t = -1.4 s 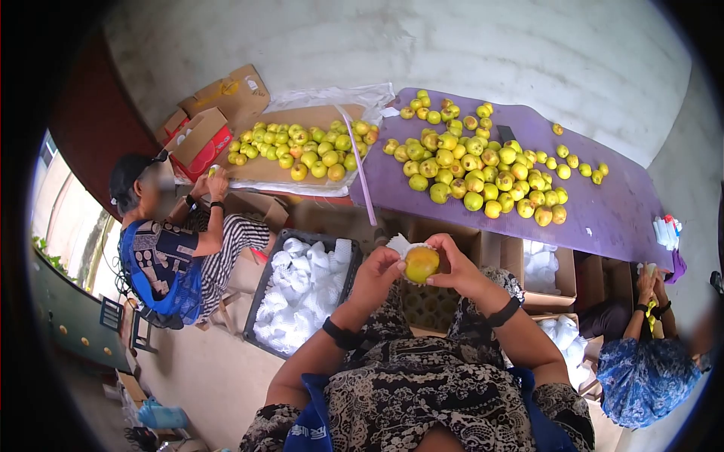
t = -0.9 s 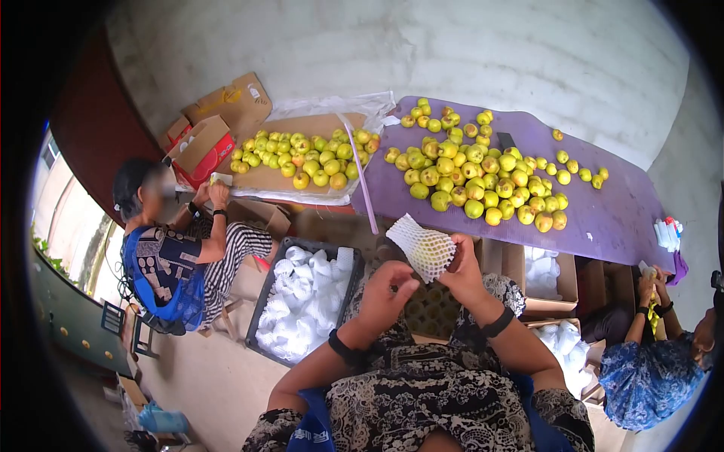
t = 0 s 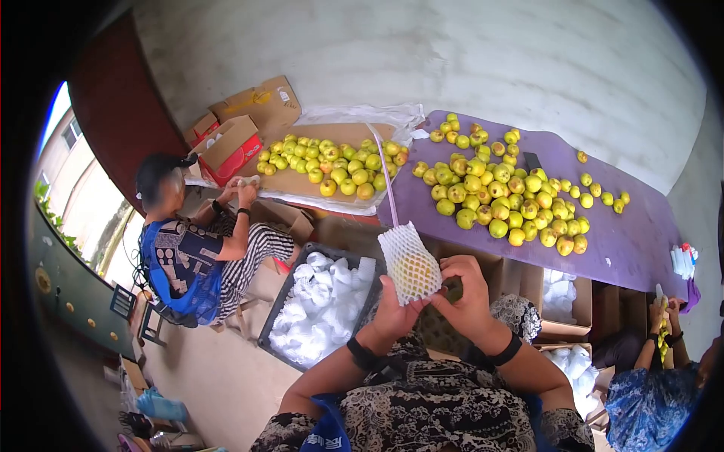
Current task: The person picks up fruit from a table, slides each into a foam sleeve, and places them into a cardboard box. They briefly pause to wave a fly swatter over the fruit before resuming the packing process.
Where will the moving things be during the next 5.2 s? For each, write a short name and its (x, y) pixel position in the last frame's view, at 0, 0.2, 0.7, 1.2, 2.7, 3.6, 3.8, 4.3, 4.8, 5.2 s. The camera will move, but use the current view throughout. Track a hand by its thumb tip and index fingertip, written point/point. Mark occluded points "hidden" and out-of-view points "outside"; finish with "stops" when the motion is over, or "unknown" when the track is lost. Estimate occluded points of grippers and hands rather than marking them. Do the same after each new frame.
yellow-green apple: (414, 275) (419, 277) (416, 289) (411, 293) (426, 299) (424, 291) (421, 288) (417, 303) (413, 301) (420, 285)
white foam net sleeve: (409, 263) (414, 264) (417, 281) (412, 291) (422, 296) (417, 291) (417, 287) (413, 301) (409, 298) (411, 283)
left hand: (378, 274)/(426, 258) (379, 276)/(429, 258) (430, 315)/(419, 260) (425, 318)/(410, 265) (427, 320)/(428, 276) (434, 318)/(403, 268) (435, 318)/(399, 265) (428, 323)/(398, 280) (423, 321)/(394, 271) (401, 307)/(403, 258)
right hand: (435, 293)/(444, 274) (439, 298)/(445, 272) (464, 298)/(459, 280) (450, 292)/(439, 284) (438, 319)/(421, 283) (434, 317)/(436, 266) (433, 319)/(438, 267) (442, 284)/(437, 259) (424, 331)/(395, 284) (421, 310)/(417, 269)

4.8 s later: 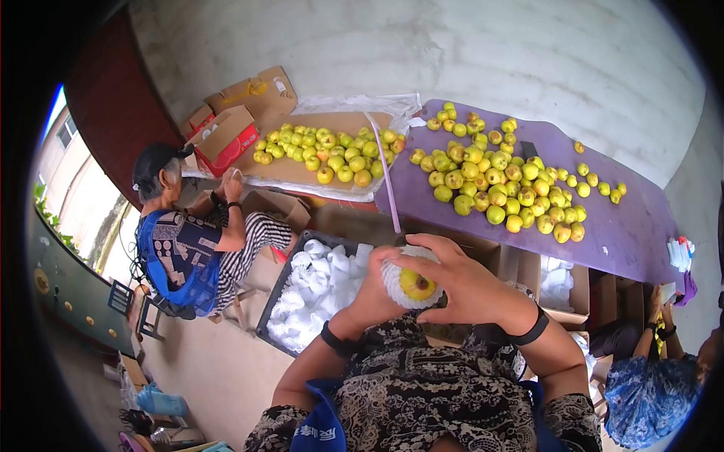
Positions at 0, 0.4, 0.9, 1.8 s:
yellow-green apple: (415, 280) (422, 265) (442, 250) (465, 310)
white foam net sleeve: (411, 278) (413, 263) (436, 254) (464, 311)
left hand: (424, 303)/(396, 251) (403, 286)/(404, 238) (395, 276)/(397, 255) (409, 282)/(418, 273)
right hand: (427, 311)/(398, 261) (423, 290)/(418, 247) (443, 267)/(443, 235) (463, 310)/(472, 296)

